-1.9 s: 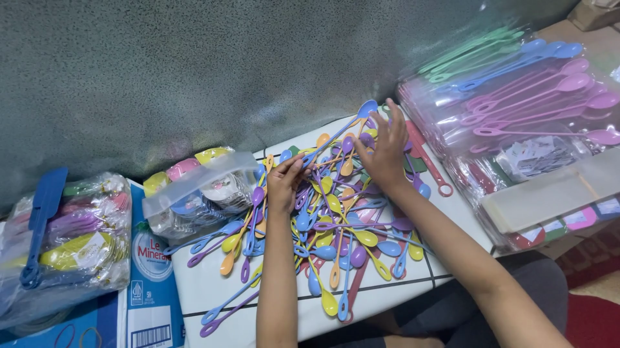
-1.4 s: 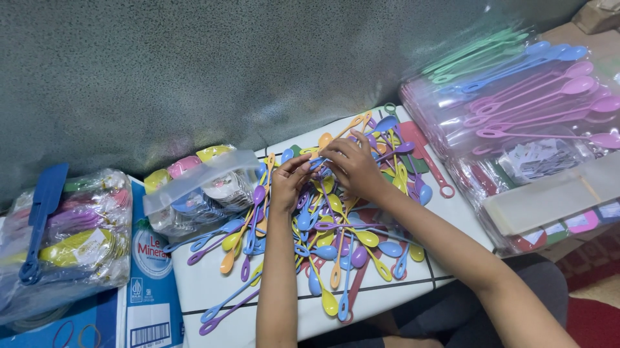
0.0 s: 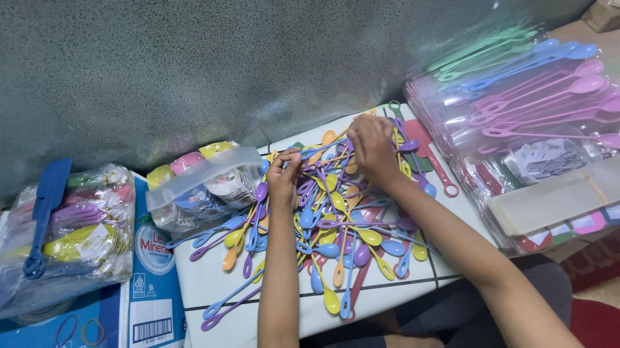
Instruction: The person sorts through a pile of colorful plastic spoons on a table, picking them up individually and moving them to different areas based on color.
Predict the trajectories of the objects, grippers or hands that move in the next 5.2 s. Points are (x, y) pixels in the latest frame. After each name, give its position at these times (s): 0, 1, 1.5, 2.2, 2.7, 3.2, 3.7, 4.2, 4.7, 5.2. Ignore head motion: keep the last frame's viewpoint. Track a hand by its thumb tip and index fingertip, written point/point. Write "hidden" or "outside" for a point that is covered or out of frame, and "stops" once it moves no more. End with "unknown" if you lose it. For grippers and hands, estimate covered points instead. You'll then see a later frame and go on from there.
long blue plastic spoon: (325, 147) (333, 152) (332, 149) (321, 151) (333, 147) (335, 147) (340, 144) (340, 144) (334, 151) (331, 151)
left hand: (297, 156)/(297, 157) (306, 158)/(300, 157) (298, 156)/(296, 153) (297, 158)/(280, 154) (287, 156)/(291, 148) (287, 157)/(285, 155) (331, 212)/(330, 207) outside (317, 153)/(283, 148) (299, 154)/(294, 158)
right hand: (347, 132)/(350, 134) (362, 140)/(371, 132) (372, 136)/(374, 131) (368, 138)/(364, 133) (380, 131)/(380, 129) (375, 135)/(382, 132) (382, 134)/(386, 133) (383, 135)/(387, 133) (380, 136)/(385, 134) (376, 140)/(381, 138)

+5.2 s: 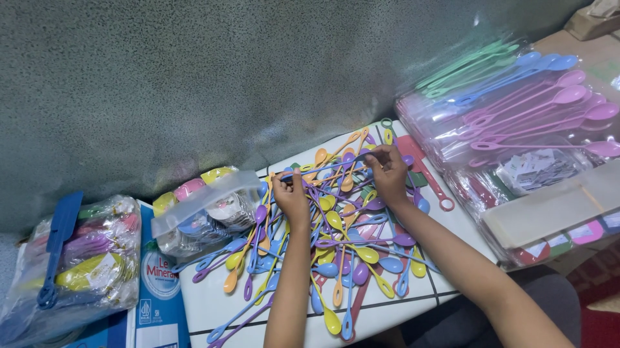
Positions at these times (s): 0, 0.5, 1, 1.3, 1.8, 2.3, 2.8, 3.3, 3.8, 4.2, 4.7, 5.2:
long blue plastic spoon: (326, 167) (349, 157) (362, 156) (347, 159) (323, 166) (338, 158) (364, 155) (335, 159) (316, 165) (321, 164) (329, 159) (331, 161)
left hand: (296, 172)/(292, 175) (304, 174)/(310, 166) (326, 178)/(327, 167) (300, 173)/(298, 163) (297, 173)/(282, 173) (291, 173)/(297, 167) (324, 178)/(325, 170) (289, 173)/(289, 170) (308, 170)/(267, 167) (289, 171)/(275, 170) (289, 173)/(282, 167) (301, 171)/(285, 170)
right hand: (369, 155)/(374, 152) (375, 147)/(391, 133) (374, 146)/(401, 133) (385, 141)/(388, 142) (363, 154)/(366, 150) (382, 144)/(382, 136) (364, 150)/(406, 124) (377, 146)/(382, 141) (361, 158)/(363, 156) (364, 153)/(367, 150) (367, 151)/(374, 139) (368, 150)/(377, 147)

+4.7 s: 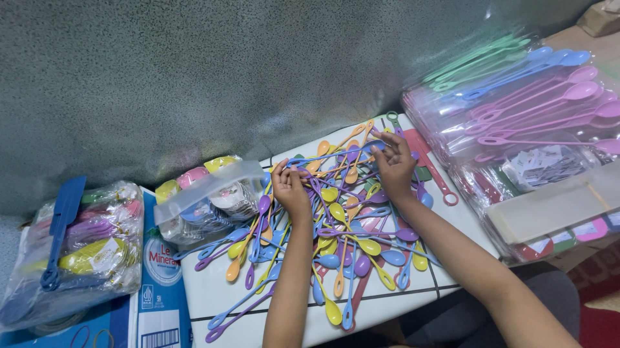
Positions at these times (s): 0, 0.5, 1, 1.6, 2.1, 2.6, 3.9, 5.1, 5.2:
long blue plastic spoon: (335, 154) (337, 156) (339, 154) (323, 162) (354, 149) (353, 150) (335, 155) (331, 155) (340, 154)
left hand: (294, 167)/(287, 160) (306, 165)/(289, 164) (291, 166)/(293, 162) (303, 164)/(276, 164) (322, 167)/(318, 167) (317, 167)/(311, 163) (313, 165)/(300, 170) (309, 165)/(300, 165) (313, 167)/(313, 166)
right hand: (374, 147)/(382, 135) (375, 146)/(384, 143) (385, 139)/(387, 139) (364, 151)/(370, 151) (365, 149)/(405, 124) (384, 140)/(404, 128) (362, 152)/(380, 151) (355, 153)/(369, 140) (360, 149)/(378, 128)

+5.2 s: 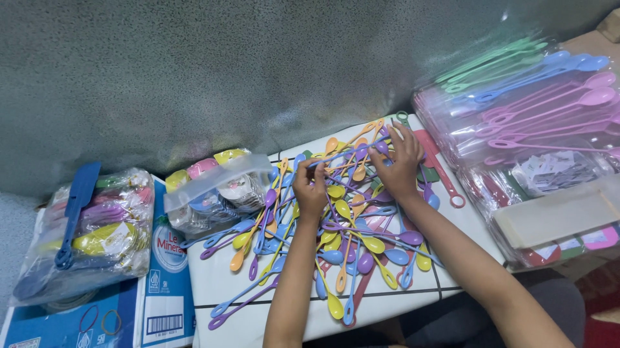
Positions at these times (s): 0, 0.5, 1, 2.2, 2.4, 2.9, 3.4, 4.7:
long blue plastic spoon: (349, 152) (341, 155) (340, 156) (397, 140) (396, 137) (396, 135) (391, 137) (394, 146)
clear plastic sleeve: hidden hidden (213, 181) (339, 151) (339, 149) (337, 148) (337, 148) (338, 154)
left hand: (321, 164)/(321, 163) (266, 163)/(274, 148) (251, 168)/(251, 168) (291, 164)/(285, 159) (289, 164)/(288, 159) (286, 163)/(287, 161) (286, 162)/(287, 161) (280, 160)/(284, 165)
right hand: (369, 147)/(389, 127) (357, 159)/(352, 152) (358, 158)/(356, 152) (401, 127)/(395, 125) (395, 128)/(389, 128) (392, 131)/(391, 135) (382, 135)/(384, 134) (383, 132)/(384, 142)

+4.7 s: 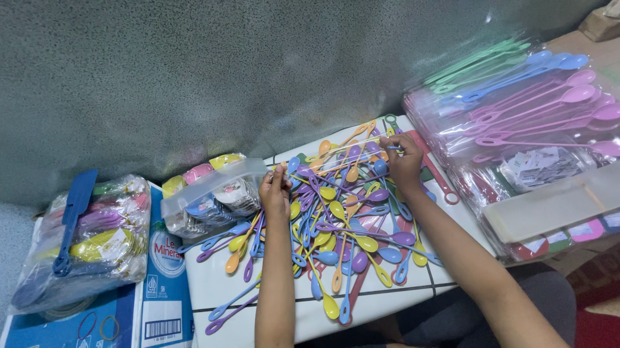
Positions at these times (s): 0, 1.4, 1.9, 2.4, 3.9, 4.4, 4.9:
long blue plastic spoon: (391, 149) (399, 152) (373, 172) (370, 176) (410, 150) (389, 155) (358, 161)
clear plastic sleeve: (336, 159) (334, 147) (325, 170) (322, 172) (326, 166) stops
left hand: (279, 166)/(283, 170) (271, 167)/(279, 167) (313, 175)/(316, 164) (311, 171)/(313, 167) (305, 169)/(305, 168) (308, 171)/(311, 166) (308, 172)/(306, 165)
right hand: (380, 136)/(382, 145) (386, 135)/(382, 146) (354, 158)/(359, 161) (348, 164)/(352, 166) (425, 130)/(380, 143) (407, 132)/(367, 138) (379, 149)/(357, 137)

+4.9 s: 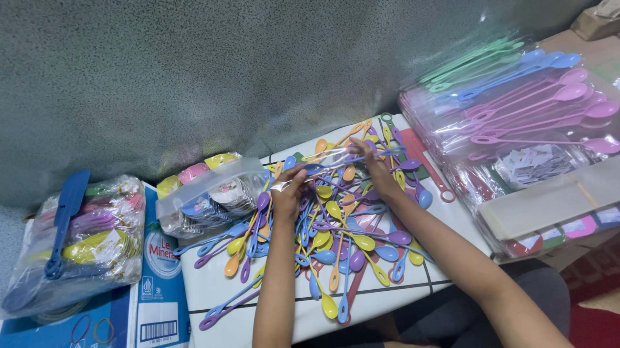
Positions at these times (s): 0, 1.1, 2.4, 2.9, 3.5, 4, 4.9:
long blue plastic spoon: (353, 161) (332, 147) (295, 175) (290, 178) (280, 179) (271, 168) (357, 124)
clear plastic sleeve: (320, 166) (318, 156) (300, 172) (298, 174) (287, 178) (280, 170) (355, 131)
left hand: (303, 172)/(300, 165) (290, 168)/(287, 163) (309, 173)/(307, 165) (311, 176)/(309, 169) (315, 174)/(313, 168) (299, 168)/(301, 165) (333, 200)/(335, 197)
right hand: (373, 149)/(351, 137) (397, 135)/(378, 125) (366, 151)/(346, 142) (363, 153)/(339, 155) (342, 173)/(348, 179) (341, 176)/(349, 174) (359, 136)/(352, 138)

